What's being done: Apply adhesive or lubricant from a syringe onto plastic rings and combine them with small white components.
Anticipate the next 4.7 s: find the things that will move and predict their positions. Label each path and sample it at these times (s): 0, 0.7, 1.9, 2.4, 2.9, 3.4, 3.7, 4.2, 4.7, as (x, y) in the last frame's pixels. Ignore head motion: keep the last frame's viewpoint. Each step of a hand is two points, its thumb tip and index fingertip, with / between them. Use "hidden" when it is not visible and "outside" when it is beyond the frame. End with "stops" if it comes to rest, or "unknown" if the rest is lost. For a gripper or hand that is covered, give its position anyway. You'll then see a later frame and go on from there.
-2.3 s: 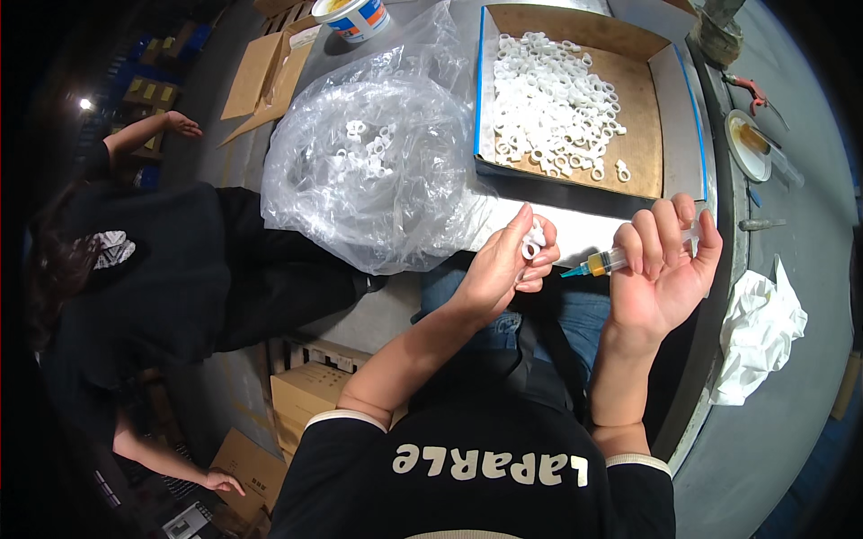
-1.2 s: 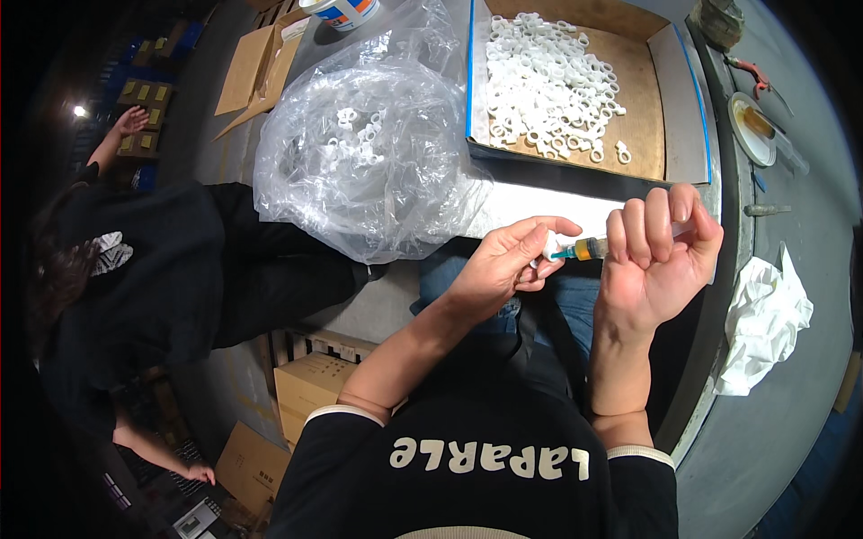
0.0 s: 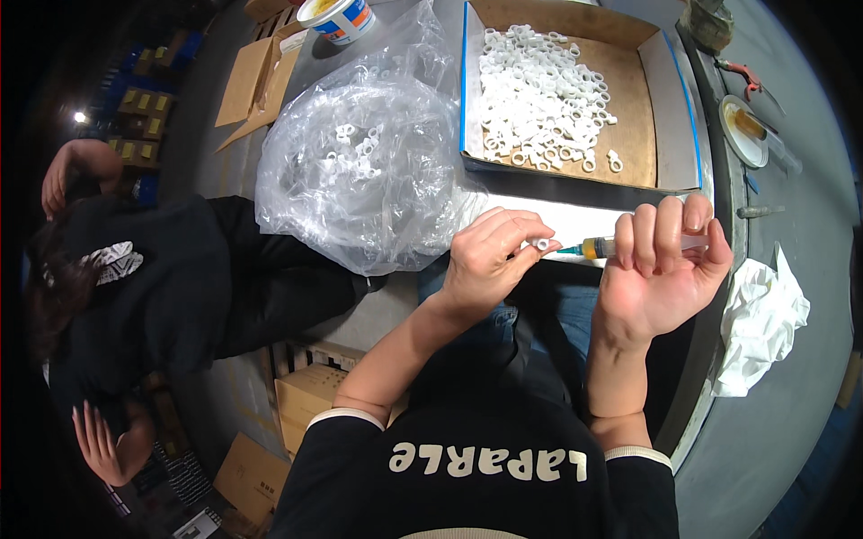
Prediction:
syringe with blue tip: (628, 247) (614, 241) (612, 246) (596, 255) (608, 242) (626, 248) (611, 245) (602, 270) (592, 266)
left hand: (544, 239)/(549, 230) (544, 250)/(548, 238) (534, 246)/(557, 204) (541, 257)/(571, 237) (538, 258)/(552, 244) (560, 160)/(523, 79) (456, 242)/(457, 221) (359, 161)/(350, 144) (350, 157)/(338, 131)
right hand: (722, 222)/(695, 230) (704, 212)/(673, 220) (706, 213)/(681, 229) (681, 227)/(650, 244) (707, 198)/(679, 186) (706, 217)/(684, 212) (680, 207)/(658, 207) (670, 225)/(647, 232) (659, 213)/(634, 227)

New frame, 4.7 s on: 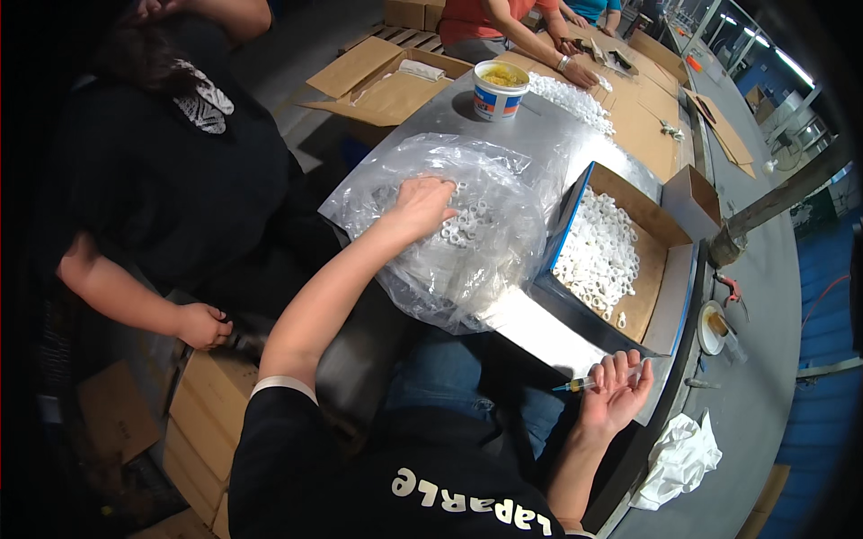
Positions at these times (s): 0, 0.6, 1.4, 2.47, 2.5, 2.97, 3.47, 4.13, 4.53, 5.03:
syringe with blue tip: (597, 380) (606, 379) (593, 370) (582, 370) (582, 370) (584, 375) (577, 376) (573, 373) (570, 370) (580, 371)
bunch of white plastic rings: hidden hidden hidden hidden hidden hidden hidden hidden (455, 186) (460, 235)
clear plastic bag of white parts: (442, 226) (459, 206) (451, 218) (441, 216) (442, 217) (440, 219) (436, 219) (446, 215) (445, 227) (445, 227)
left hand: (449, 212)/(453, 185) (540, 156)/(524, 143) (474, 206)/(484, 198) (493, 214)/(487, 197) (492, 213)/(488, 196) (488, 207)/(486, 196) (480, 198)/(481, 191) (463, 159)/(474, 161) (450, 171)/(459, 169) (447, 216)/(461, 213)
right hand: (651, 360)/(637, 363) (656, 361)/(642, 364) (639, 349)/(626, 354) (625, 344)/(613, 351) (625, 345)/(613, 352) (627, 351)/(616, 358) (618, 351)/(607, 358) (613, 345)/(602, 353) (609, 342)/(599, 351) (619, 342)/(609, 349)

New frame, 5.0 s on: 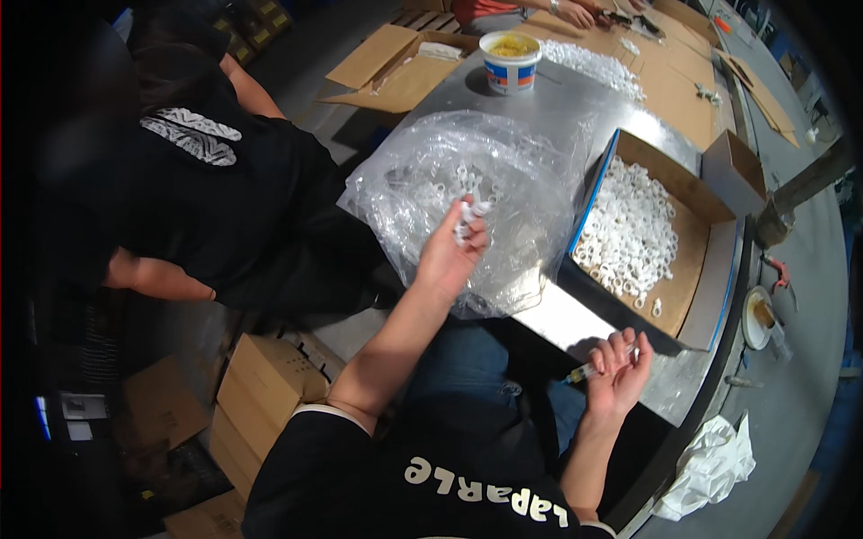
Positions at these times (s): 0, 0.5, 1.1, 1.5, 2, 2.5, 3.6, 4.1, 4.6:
syringe with blue tip: (600, 365) (603, 363) (644, 367) (641, 371) (633, 376) (642, 369) (646, 373) (636, 370) (648, 363)
bunch of white plastic rings: (468, 220) (468, 208) (562, 338) (565, 354) (566, 359) (572, 356) (566, 352) (566, 363) (581, 346)
left hand: (452, 201)/(467, 197) (463, 188)/(478, 186) (573, 325)/(583, 330) (577, 347)/(581, 353) (581, 356)/(581, 364) (586, 347)/(581, 360) (578, 328)/(564, 361) (582, 341)/(567, 371) (596, 319)/(589, 352)
right hand: (646, 333)/(633, 342) (657, 334)/(643, 342) (713, 360)/(693, 364) (709, 362)/(691, 368) (700, 367)/(681, 373) (703, 358)/(694, 346) (711, 367)/(696, 364) (697, 365)/(679, 368) (709, 361)/(703, 343)

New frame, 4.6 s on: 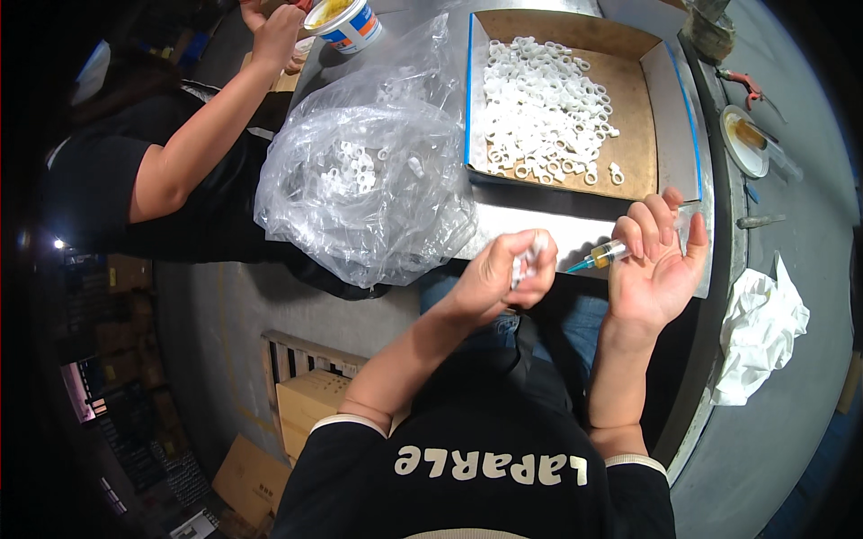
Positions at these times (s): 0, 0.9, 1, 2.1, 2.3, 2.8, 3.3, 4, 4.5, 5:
syringe with blue tip: (623, 247) (609, 268) (609, 269) (637, 251) (629, 249) (595, 274) (589, 271) (634, 258) (631, 260) (604, 264)
bunch of white plastic rings: (526, 260) (550, 265) (549, 266) (515, 175) (508, 230) (536, 271) (538, 275) (531, 238) (525, 209) (535, 240)
left hand: (528, 222)/(541, 262) (553, 266)/(535, 267) (552, 268)/(535, 268) (537, 139)/(541, 135) (513, 201)/(529, 195) (530, 236)/(550, 234) (531, 235)/(561, 230) (545, 126)/(550, 113) (540, 216)/(532, 153) (533, 271)/(558, 229)
right hand: (703, 215)/(683, 195) (699, 245)/(669, 249) (697, 247)/(667, 252) (731, 233)/(704, 215) (727, 228)/(698, 215) (687, 244)/(655, 260) (674, 239)/(648, 255) (723, 230)/(702, 222) (724, 229)/(699, 237) (688, 236)/(659, 246)

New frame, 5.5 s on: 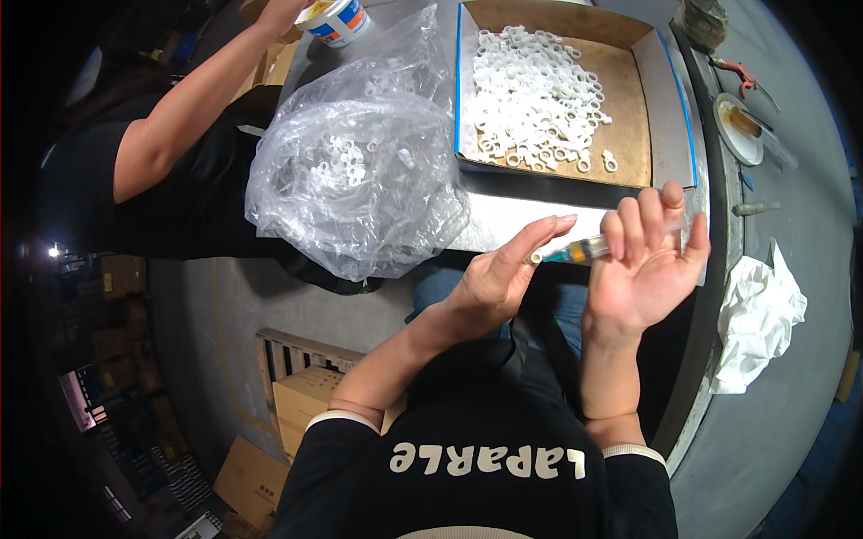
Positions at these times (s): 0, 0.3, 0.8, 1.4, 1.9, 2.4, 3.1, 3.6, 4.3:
syringe with blue tip: (607, 245) (626, 234) (607, 242) (608, 251) (607, 252) (604, 249) (632, 241) (596, 236) (592, 241)
white plastic ring: hidden hidden hidden (449, 193) (536, 260) (539, 265) hidden hidden hidden
left hand: (536, 261)/(550, 212) (572, 162)/(523, 63) (408, 158)/(397, 147) (431, 181)/(445, 183) (525, 238)/(542, 256) (529, 245)/(544, 260) (512, 130)/(493, 86) (362, 148)/(346, 141) (412, 96)/(393, 75)
right hand: (705, 216)/(676, 206) (721, 219)/(691, 196) (693, 212)/(662, 203) (703, 212)/(670, 210) (696, 215)/(671, 234) (688, 206)/(666, 219) (722, 221)/(691, 195) (676, 196)/(646, 191) (657, 199)/(634, 201)

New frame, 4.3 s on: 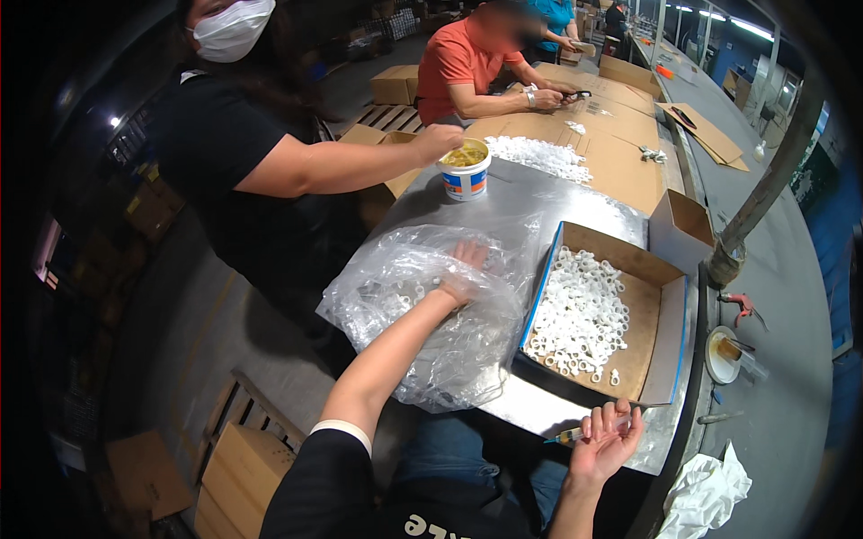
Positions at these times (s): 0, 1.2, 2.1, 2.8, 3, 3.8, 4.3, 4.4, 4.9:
syringe with blue tip: (588, 430) (589, 433) (580, 432) (575, 432) (581, 432) (609, 434) (584, 444) (565, 440) (560, 436)
bunch of white plastic rings: hidden hidden hidden hidden hidden (523, 416) (515, 441) stops
left hand: (491, 272)/(484, 246) (491, 264)/(483, 258) (443, 246)/(443, 239) (417, 233)/(427, 233) (435, 234)/(445, 238) (534, 419)/(539, 409) (533, 413)/(548, 439) (535, 415)/(549, 441) (530, 420)/(539, 445)
right hand: (641, 409)/(625, 409) (637, 409)/(623, 410) (627, 403)/(614, 406) (622, 400)/(610, 405) unknown

